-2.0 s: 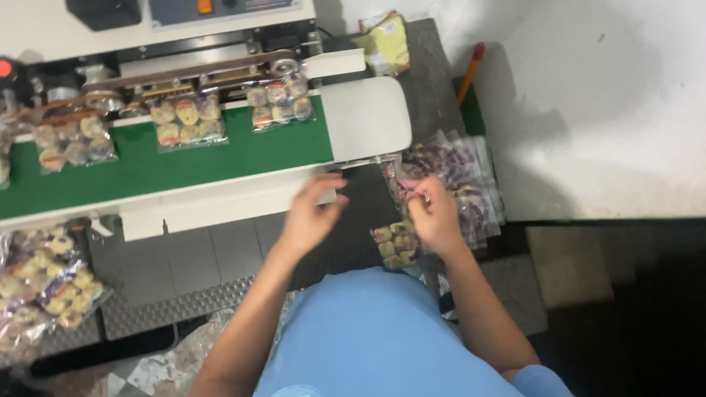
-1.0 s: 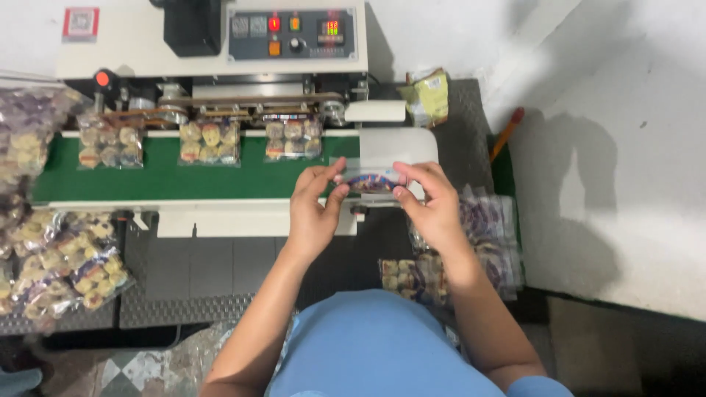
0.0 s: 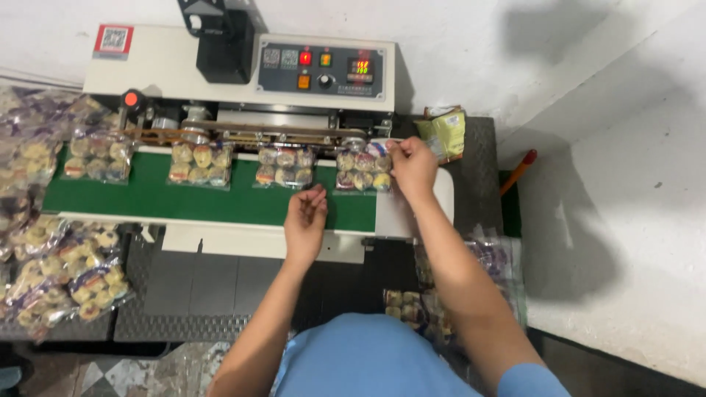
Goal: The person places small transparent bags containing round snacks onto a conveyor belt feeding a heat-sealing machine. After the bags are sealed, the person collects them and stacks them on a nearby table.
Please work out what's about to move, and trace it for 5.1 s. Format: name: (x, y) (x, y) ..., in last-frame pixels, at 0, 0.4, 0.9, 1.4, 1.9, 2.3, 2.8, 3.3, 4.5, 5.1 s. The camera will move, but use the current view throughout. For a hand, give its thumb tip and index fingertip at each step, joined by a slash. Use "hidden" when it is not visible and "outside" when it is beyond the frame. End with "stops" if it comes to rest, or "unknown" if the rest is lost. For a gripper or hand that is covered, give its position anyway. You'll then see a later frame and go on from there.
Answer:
clear bag of round snacks: (364, 167) (210, 156) stops
clear bag of round snacks: hidden (441, 261) (422, 263) (397, 282) (395, 273) (386, 257) (399, 210) (367, 166) (318, 169) (318, 169)
clear bag of round snacks: hidden hidden hidden hidden hidden hidden hidden hidden (432, 320) (377, 228)
left hand: (324, 206)/(316, 195) (313, 212)/(313, 205) (306, 217)/(305, 210) (384, 277)/(389, 273) (375, 239)/(354, 247) (351, 240)/(361, 225) (374, 189)/(360, 190) (322, 190)/(324, 193) (389, 286)/(404, 263) (351, 207)/(354, 211)
right hand: (389, 147)/(394, 151) (431, 294)/(434, 283) (424, 283)/(421, 279) (389, 272)/(393, 275) (417, 244)/(430, 249) (409, 244)/(416, 227) (425, 186)/(433, 188) (393, 141)/(397, 147) (426, 310)/(431, 307) (414, 226)/(421, 216)

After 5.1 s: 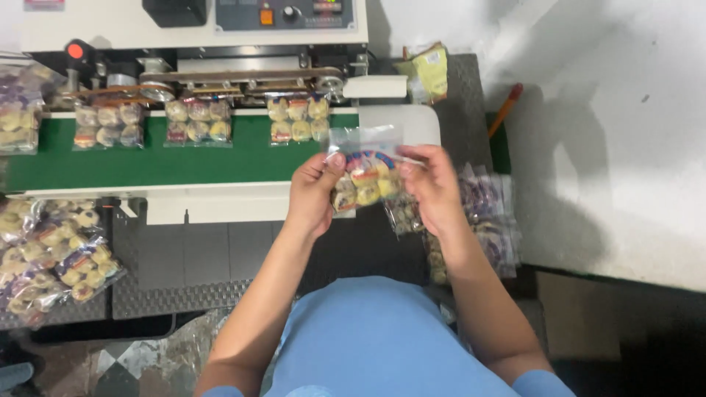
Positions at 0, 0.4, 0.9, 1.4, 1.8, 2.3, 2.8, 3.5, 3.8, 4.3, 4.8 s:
clear bag of round snacks: (365, 174) (375, 139) (374, 92) (376, 74) (353, 81) (284, 93) stops
clear bag of round snacks: hidden hidden hidden hidden hidden (450, 205) (420, 217) (384, 187) (384, 143) (375, 110) (367, 90)
left hand: (337, 155)/(340, 159) (343, 143)/(328, 151) (348, 142)/(352, 135) (347, 110)/(329, 109) (306, 142)/(304, 142) (295, 141)/(296, 144) (314, 188)/(323, 193) (363, 168)/(365, 171) (346, 145)/(347, 133) (344, 127)/(345, 124) (332, 123)/(311, 115)
right hand: (403, 164)/(410, 154) (402, 142)/(422, 147) (397, 138)/(395, 127) (404, 85)/(406, 89) (383, 89)/(387, 93) (424, 217)/(444, 195) (424, 225)/(430, 222) (407, 171)/(416, 175) (402, 139)/(412, 135) (397, 131)/(402, 130) (390, 83)/(395, 86)

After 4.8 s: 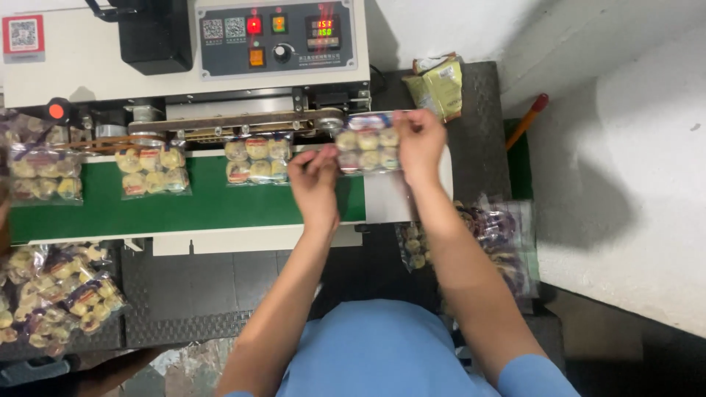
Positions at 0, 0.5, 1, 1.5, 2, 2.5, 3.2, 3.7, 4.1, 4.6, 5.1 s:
clear bag of round snacks: (367, 144) (250, 179) stops
clear bag of round snacks: hidden hidden (477, 255) (429, 290) (378, 383) (344, 328) (364, 167) (337, 163) (327, 233) stops
clear bag of round snacks: hidden hidden hidden hidden hidden hidden hidden hidden (441, 237) (450, 236) (467, 275)
left hand: (333, 161)/(311, 153) (302, 186)/(297, 185) (287, 184)/(281, 182) (351, 263)/(361, 256) (381, 249)/(377, 245) (342, 197)/(342, 189) (359, 150)/(348, 149) (311, 177)/(309, 173) (303, 189)/(306, 194) (287, 195)/(292, 198) (408, 268)/(411, 243)
right hand: (397, 114)/(402, 118) (462, 171)/(470, 173) (449, 239)/(455, 229) (423, 263)/(423, 262) (404, 266)/(410, 256) (415, 196)/(425, 199) (413, 143)/(413, 146) (386, 111)/(387, 120) (489, 193)/(492, 196) (467, 239)/(473, 239) (499, 272)/(512, 252)

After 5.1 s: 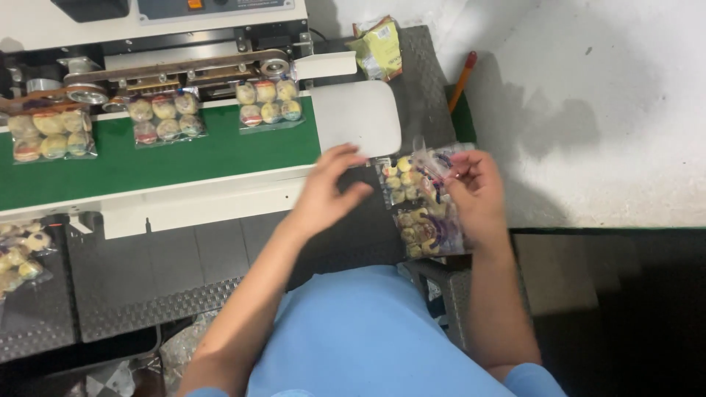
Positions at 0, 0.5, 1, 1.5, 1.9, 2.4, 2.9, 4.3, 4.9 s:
clear bag of round snacks: (417, 176) (383, 170) (338, 139) (296, 104) (313, 89) (284, 76) (156, 104) stops
clear bag of round snacks: hidden hidden hidden hidden (409, 157) (409, 157) (414, 176) (372, 185) (323, 106)
left hand: (366, 188)/(364, 161) (374, 158)/(370, 156) (300, 121)/(281, 134) (287, 125)/(287, 116) (304, 90)/(291, 97) (254, 136)/(256, 138) (236, 142)/(232, 142) (350, 159)/(352, 161) (294, 124)/(297, 100)
right hand: (447, 181)/(455, 158) (389, 168)/(394, 158) (383, 117)/(408, 123) (340, 117)/(339, 110) (356, 74)/(356, 80) (327, 67)/(332, 69) (418, 179)/(438, 170) (391, 173)/(399, 155) (353, 119)/(355, 96)

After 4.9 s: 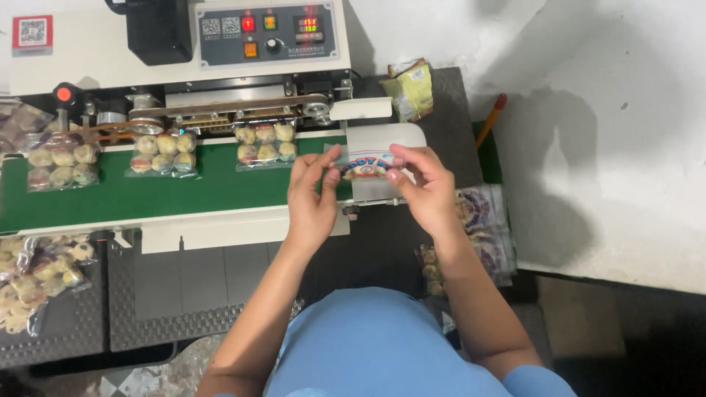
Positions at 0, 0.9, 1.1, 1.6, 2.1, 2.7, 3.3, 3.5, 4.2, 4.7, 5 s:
clear bag of round snacks: (365, 165) (341, 120) (329, 125) (265, 141) stops
clear bag of round snacks: hidden (464, 201) (464, 201) (465, 209) (462, 218) (378, 207) (352, 167) (365, 146) (323, 140) stops
clear bag of round snacks: hidden hidden hidden (457, 264) (457, 264) (457, 264) (457, 264) (457, 264) (457, 264) (450, 264) (437, 268)
left hand: (332, 171)/(337, 150) (310, 140)/(301, 142) (295, 169)/(291, 170) (279, 169)/(275, 168) (319, 192)/(321, 193) (350, 175)/(330, 190) (331, 169)/(329, 165) (338, 139)/(325, 142) (285, 176)/(285, 174) (275, 170)/(274, 171) (266, 178)/(263, 177)
right hand: (388, 169)/(393, 149) (364, 103)/(367, 105) (363, 106)/(370, 109) (469, 218)/(496, 208) (475, 199)/(480, 203) (410, 178)/(421, 184) (384, 165)/(380, 160) (391, 126)/(393, 129) (394, 111)/(398, 112) (448, 262)/(473, 240) (457, 261)/(468, 257)

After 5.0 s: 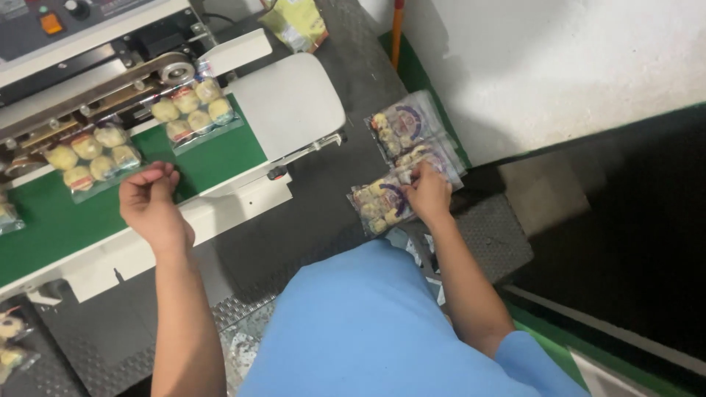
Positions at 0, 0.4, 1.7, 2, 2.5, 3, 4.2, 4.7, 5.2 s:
clear bag of round snacks: (388, 201) (388, 204) (222, 151) (216, 136) (233, 73) (198, 93) (150, 125) stops
clear bag of round snacks: hidden hidden (396, 194) (396, 194) (396, 194) (396, 194) (324, 179) (295, 147) (268, 121)
left hand: (164, 177)/(157, 177) (236, 186)/(237, 186) (192, 161)/(191, 140) (203, 148)/(201, 140) (217, 93)/(202, 96) (191, 151)/(178, 141) (311, 161)/(308, 157) (233, 140)/(224, 135) (217, 126)/(213, 125)
right hand: (405, 187)/(414, 179) (394, 180)/(399, 173) (261, 120)/(256, 117) (255, 122)/(253, 119) (268, 34)/(272, 42) (247, 46)/(252, 55) (323, 181)/(323, 142) (307, 112)/(321, 111) (265, 90)/(264, 87)

